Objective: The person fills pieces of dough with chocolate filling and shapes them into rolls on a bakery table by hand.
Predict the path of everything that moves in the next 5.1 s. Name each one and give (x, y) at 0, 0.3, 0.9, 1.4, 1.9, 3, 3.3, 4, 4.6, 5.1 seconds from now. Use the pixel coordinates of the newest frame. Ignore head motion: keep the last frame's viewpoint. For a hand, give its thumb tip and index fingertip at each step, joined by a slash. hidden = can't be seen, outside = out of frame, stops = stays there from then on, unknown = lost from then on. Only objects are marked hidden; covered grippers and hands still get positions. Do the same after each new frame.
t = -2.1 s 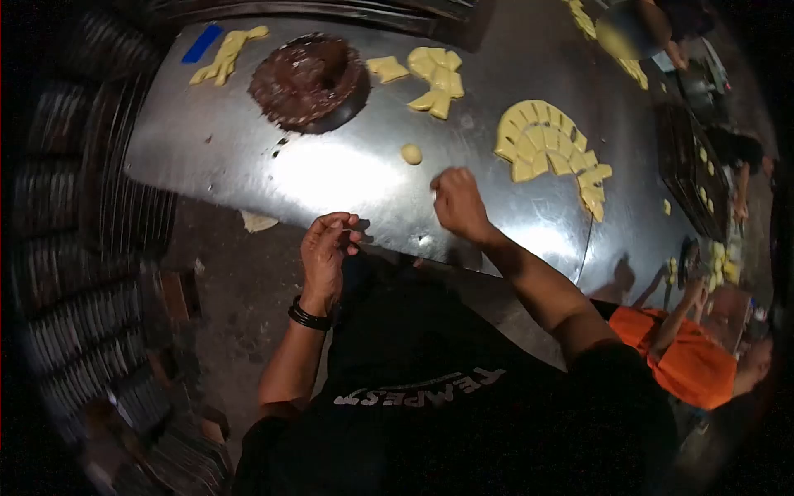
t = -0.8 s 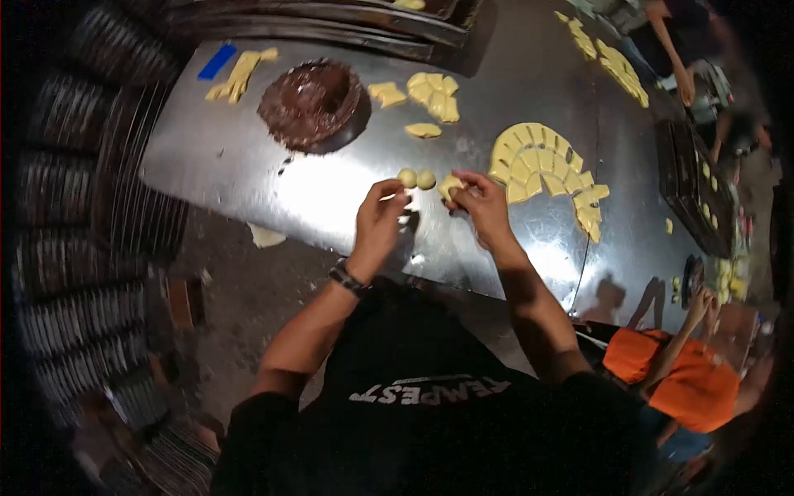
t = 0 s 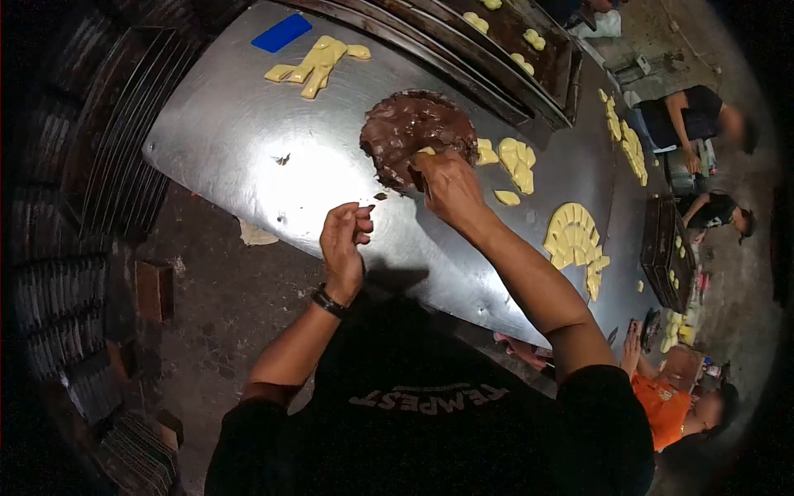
yellow dough piece: (426, 154) (423, 181) (485, 309) (498, 272) (528, 288) (500, 232) stops
yellow dough piece: (506, 197) (506, 197) (506, 197) (506, 197) (506, 197) (506, 197) (511, 196) (455, 308) (422, 184) (488, 286)
left hand: (349, 211)/(357, 205) (326, 220)/(340, 212) (483, 309)/(487, 304) (497, 288)/(500, 272) (485, 277)/(490, 272) (485, 233)/(477, 229) (476, 228)/(477, 224) (456, 280)/(455, 257) (331, 212)/(343, 211) (486, 287)/(492, 283)
right hand: (426, 176)/(416, 160) (431, 183)/(422, 169) (505, 319)/(497, 304) (508, 286)/(512, 273) (536, 283)/(537, 283) (508, 223)/(509, 215) (524, 203)/(516, 190) (468, 307)/(441, 275) (423, 184)/(416, 169) (506, 299)/(494, 270)

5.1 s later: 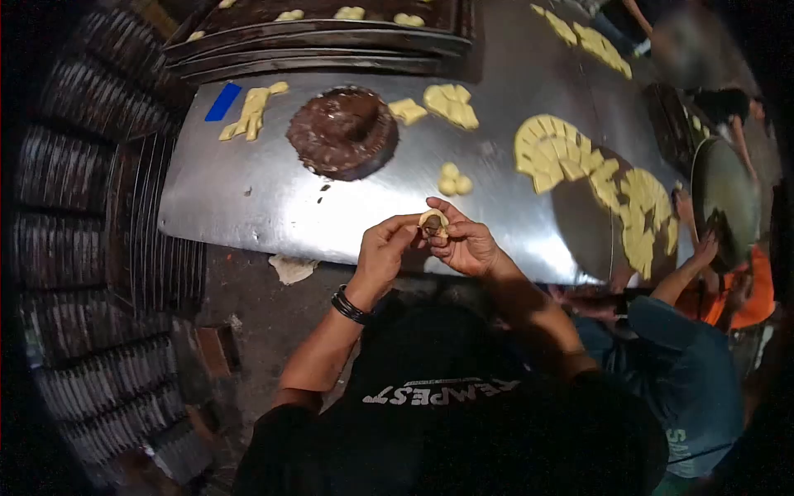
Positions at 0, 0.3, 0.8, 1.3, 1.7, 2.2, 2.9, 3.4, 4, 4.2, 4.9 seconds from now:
yellow dough ball: (447, 186) (447, 186) (447, 186) (447, 186) (447, 186) (447, 186) (398, 244) outside (211, 19) (223, 23) (105, 127)
yellow dough ball: (463, 185) (463, 185) (463, 185) (463, 185) (463, 185) (463, 185) (406, 246) outside (218, 19) (230, 22) (109, 120)
yellow dough piece: (449, 171) (449, 171) (449, 171) (449, 171) (449, 171) (449, 171) (392, 233) outside (213, 13) (225, 16) (100, 125)
yellow dough piece: (433, 224) (433, 258) (385, 213) (498, 216) (492, 193) (483, 166) (405, 228) outside (220, 12) (232, 15) (104, 116)
dark metal baking tray: (325, 15) (325, 15) (325, 15) (325, 15) (325, 15) (325, 15) (325, 15) (325, 15) outside outside (177, 45)
left hand: (410, 221)/(426, 217) (411, 259)/(417, 252) (371, 230)/(389, 213) (415, 208)/(424, 203) (382, 197)/(387, 190) (419, 136)/(436, 151) (305, 182)/(310, 165) (224, 206)/(224, 203) (220, 75)/(217, 69) (278, 19)/(245, 41) (159, 108)/(154, 110)
right hand: (452, 230)/(429, 205) (460, 261)/(443, 249) (399, 220)/(396, 212) (497, 210)/(505, 216) (505, 206)/(503, 200) (477, 150)/(481, 157) (392, 245)/(389, 228) outside outside (437, 24)/(447, 17) (410, 8)/outside

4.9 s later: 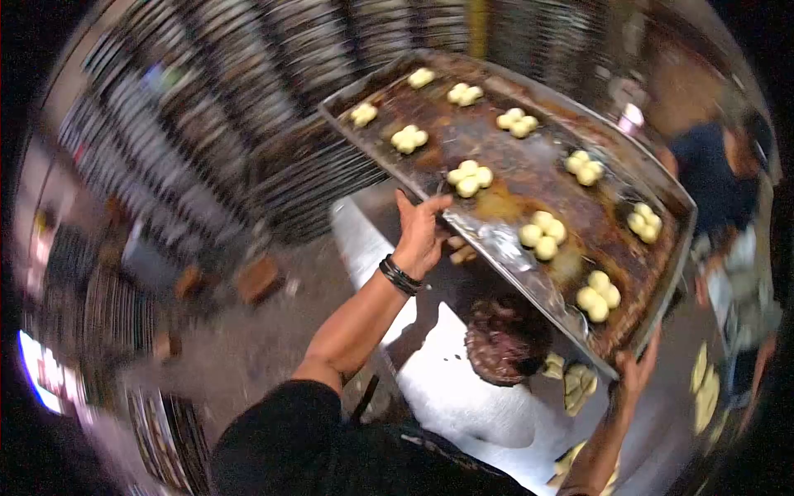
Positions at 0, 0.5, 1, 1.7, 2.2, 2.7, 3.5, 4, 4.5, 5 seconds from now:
yellow dough ball: (404, 143) (268, 359) outside outside (273, 424) (267, 377) (279, 373) hidden hidden hidden
yellow dough ball: (413, 143) (270, 346) outside outside (280, 416) (274, 370) (289, 372) hidden hidden hidden
yellow dough piece: (403, 134) (255, 354) outside outside (261, 418) (259, 371) (276, 361) hidden hidden hidden
yellow dough piece: (413, 133) (255, 342) outside outside (267, 408) (265, 364) (285, 361) hidden hidden hidden
dark metal baking tray: (515, 186) (375, 268) (355, 380) (370, 382) (362, 360) (352, 341) (356, 340) (356, 340) hidden hidden
left hand: (452, 199)/(445, 183) (354, 427)/(361, 415) outside/(536, 491) (523, 472)/(525, 465) (374, 455)/(375, 458) (331, 417)/(335, 417) (433, 463)/(404, 457) (645, 398)/(628, 387) (717, 237)/(706, 236) (750, 215)/(745, 213)
right hand: (625, 355)/(656, 323) (672, 318)/(673, 259) (628, 211)/(612, 223) (561, 204)/(555, 210) (570, 334)/(569, 333) (533, 360)/(547, 356) (613, 396)/(613, 389) (717, 369)/(711, 367) unknown

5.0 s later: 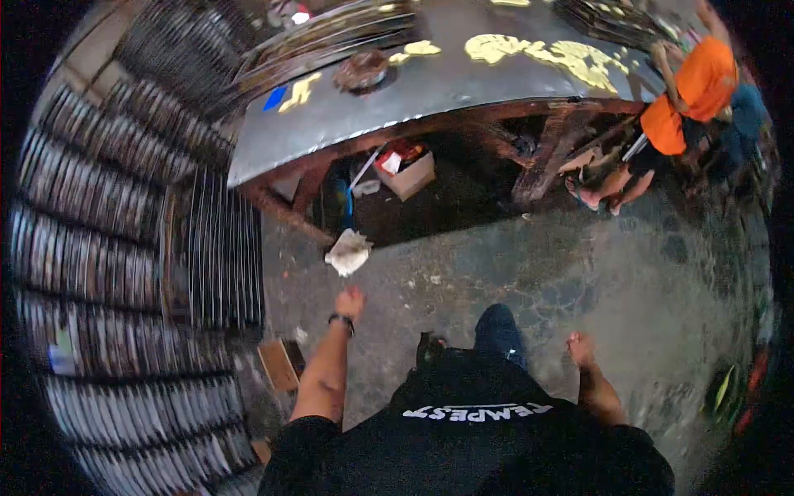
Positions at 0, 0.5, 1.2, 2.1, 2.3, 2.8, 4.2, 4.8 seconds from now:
yellow dough piece: hidden hidden (268, 103) (278, 121) (299, 108) (360, 87) (382, 71) (329, 74)
yellow dough piece: hidden hidden (263, 124) (263, 124) (263, 124) (264, 121) (300, 128) (300, 128)
left hand: (361, 295)/(357, 297) (351, 165)/(347, 164) (264, 162)/(254, 156) (258, 155)/(251, 148) (260, 131)/(253, 125) (260, 119)/(262, 116) (351, 68)/(341, 78) (334, 124)/(333, 125)
right hand: (562, 344)/(562, 344) (532, 145)/(532, 143) (272, 122)/(273, 113) (289, 117)/(290, 112) (309, 104)/(313, 102) (366, 90)/(379, 88) (375, 70)/(365, 94) (342, 79)/(328, 78)

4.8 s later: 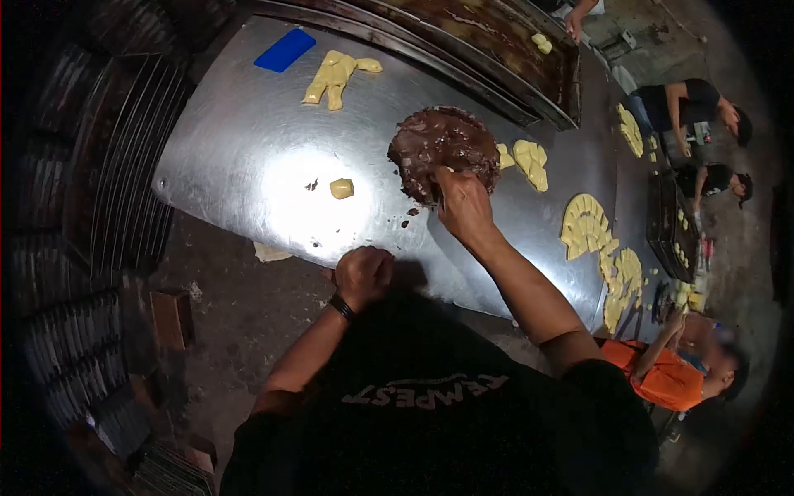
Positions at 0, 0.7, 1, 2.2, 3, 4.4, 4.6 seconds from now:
yellow dough piece: (440, 181) (508, 257) (496, 282) (527, 269) (526, 261) (537, 239) (537, 239)
yellow dough piece: (341, 187) (341, 187) (341, 187) (341, 187) (335, 202) (457, 175) (440, 187)
left hand: (387, 260)/(384, 261) (493, 245)/(503, 242) (492, 281)/(493, 278) (377, 259)/(377, 248) (351, 209)/(353, 194) (375, 219)/(387, 218) (350, 220)/(362, 222)
right hand: (447, 196)/(434, 175) (525, 264)/(510, 231) (516, 289)/(503, 268) (532, 260)/(531, 257) (534, 259)/(539, 254) (454, 202)/(447, 185) (448, 192)/(442, 181)

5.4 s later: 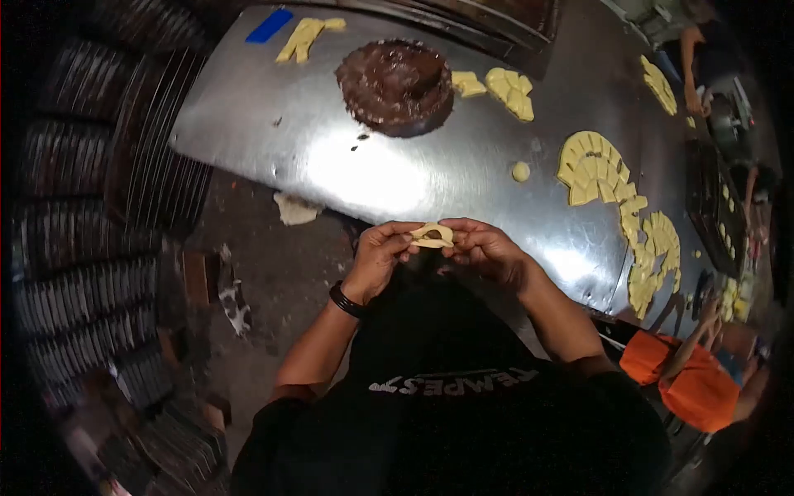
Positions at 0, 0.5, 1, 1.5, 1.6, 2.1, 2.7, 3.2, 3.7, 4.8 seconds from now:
yellow dough piece: (431, 236) (437, 196) (499, 209) (524, 208) (528, 208) (549, 209) (534, 185) stops
yellow dough piece: (285, 52) (285, 52) (285, 52) (285, 52) (285, 52) (286, 54) (279, 121) (388, 236) (361, 89) (403, 215)
left hand: (410, 235)/(421, 224) (428, 207)/(434, 188) (421, 176)/(436, 173) (397, 210)/(402, 202) (393, 209)/(398, 201) (284, 62)/(278, 64) (267, 100)/(274, 103) (366, 183)/(376, 176) (276, 132)/(296, 134) (379, 219)/(386, 209)
right hand: (457, 240)/(441, 219) (443, 205)/(441, 189) (502, 221)/(501, 214) (519, 214)/(521, 213) (519, 237)/(518, 232) (551, 198)/(548, 203) (477, 168)/(483, 142) (383, 229)/(377, 191) (354, 93)/(349, 78) (423, 223)/(408, 202)

